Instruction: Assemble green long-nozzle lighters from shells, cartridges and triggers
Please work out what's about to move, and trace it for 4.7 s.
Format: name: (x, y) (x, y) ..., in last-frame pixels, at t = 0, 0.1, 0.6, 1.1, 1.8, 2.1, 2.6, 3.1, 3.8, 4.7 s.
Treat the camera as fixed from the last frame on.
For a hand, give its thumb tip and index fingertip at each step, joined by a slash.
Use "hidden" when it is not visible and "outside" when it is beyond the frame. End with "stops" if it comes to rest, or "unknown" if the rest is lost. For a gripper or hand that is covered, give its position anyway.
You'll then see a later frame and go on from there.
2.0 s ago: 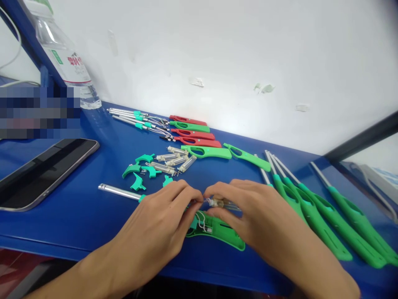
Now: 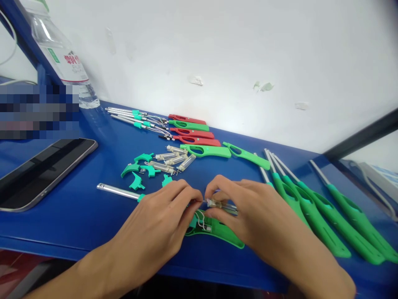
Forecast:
clear gas cartridge: (223, 206) (224, 206) (223, 207) (223, 207) (222, 207) (223, 203) (222, 196) (223, 198) stops
right hand: (213, 208)/(208, 201) (214, 208)/(208, 198) (210, 210)/(197, 179) (213, 208)/(195, 183) (211, 209)/(194, 185) (206, 206)/(196, 182) (209, 195)/(210, 199) (208, 198)/(211, 206) (206, 197)/(208, 203) (207, 196)/(209, 202)

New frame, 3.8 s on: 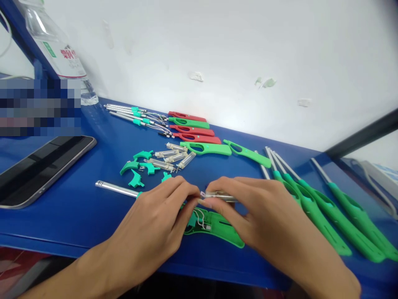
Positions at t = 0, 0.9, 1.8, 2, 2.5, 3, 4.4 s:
right hand: (206, 194)/(207, 200) (207, 193)/(208, 199) (201, 197)/(205, 206) (201, 198)/(204, 204) (201, 196)/(201, 201) (202, 197)/(203, 203) (204, 196)/(209, 209)

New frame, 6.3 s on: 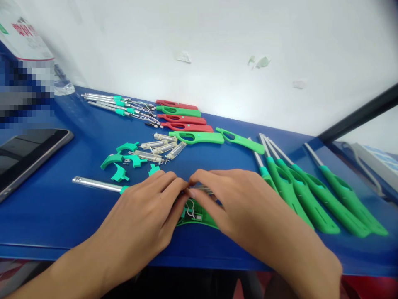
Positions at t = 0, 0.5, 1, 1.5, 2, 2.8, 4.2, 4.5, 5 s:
clear gas cartridge: (208, 191) (208, 192) (208, 192) (209, 196) (203, 203) (213, 207) (215, 209) (214, 207) (208, 208)
left hand: (183, 191)/(185, 202) (183, 191)/(185, 201) (183, 191)/(184, 201) (184, 191)/(187, 197) (184, 192)/(186, 198) (179, 193)/(190, 200) (183, 191)/(192, 196) (183, 192)/(190, 198) (182, 196)/(194, 200)
right hand: (192, 190)/(200, 202) (194, 188)/(202, 200) (194, 189)/(202, 202) (195, 189)/(202, 204) (196, 189)/(202, 202) (209, 209)/(206, 214) (212, 211)/(205, 219) (216, 204)/(209, 218) (233, 224)/(202, 221)

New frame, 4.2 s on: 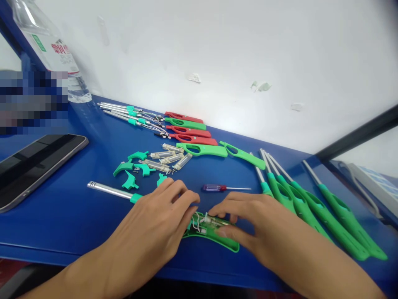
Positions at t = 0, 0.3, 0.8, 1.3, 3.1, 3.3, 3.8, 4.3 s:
open green lighter body with metal nozzle: (197, 228) (197, 228) (197, 228) (200, 226) (200, 227) (198, 222) (196, 223) (184, 218)
green lighter shell half: (243, 154) (243, 154) (243, 154) (243, 154) (243, 154) (243, 154) (243, 155) (230, 211)
assembled green long-nozzle lighter: (267, 190) (267, 190) (267, 190) (267, 190) (267, 190) (277, 228) (276, 217) (276, 217)
left hand: (191, 202)/(199, 208) (192, 203)/(197, 209) (192, 207)/(201, 212) (198, 220)/(199, 224) (185, 225)/(194, 233) (189, 223)/(195, 228) (191, 227)/(195, 228) (144, 188)/(169, 177)
right hand: (218, 224)/(211, 232) (221, 217)/(215, 231) (238, 238)/(207, 234) (232, 239)/(205, 230) (216, 214)/(207, 224) (241, 178)/(230, 177) (245, 158)/(239, 150) (242, 219)/(226, 197)

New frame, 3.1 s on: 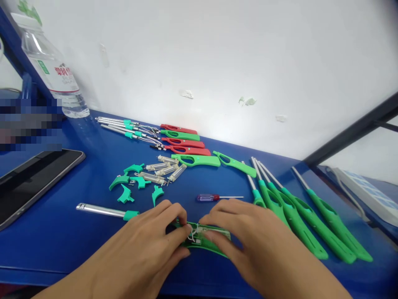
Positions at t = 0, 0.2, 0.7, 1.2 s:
open green lighter body with metal nozzle: (193, 238) (192, 233) (190, 234) (177, 230)
green lighter shell half: (236, 164) (236, 164) (234, 164) (218, 219)
assembled green long-nozzle lighter: (260, 202) (266, 234) (263, 224) (263, 224)
left hand: (179, 236)/(188, 244) (183, 234)/(189, 239) (185, 238)/(189, 239) (139, 201)/(163, 189)
right hand: (209, 223)/(201, 234) (232, 188)/(222, 187) (237, 167)/(231, 158) (230, 227)/(217, 206)

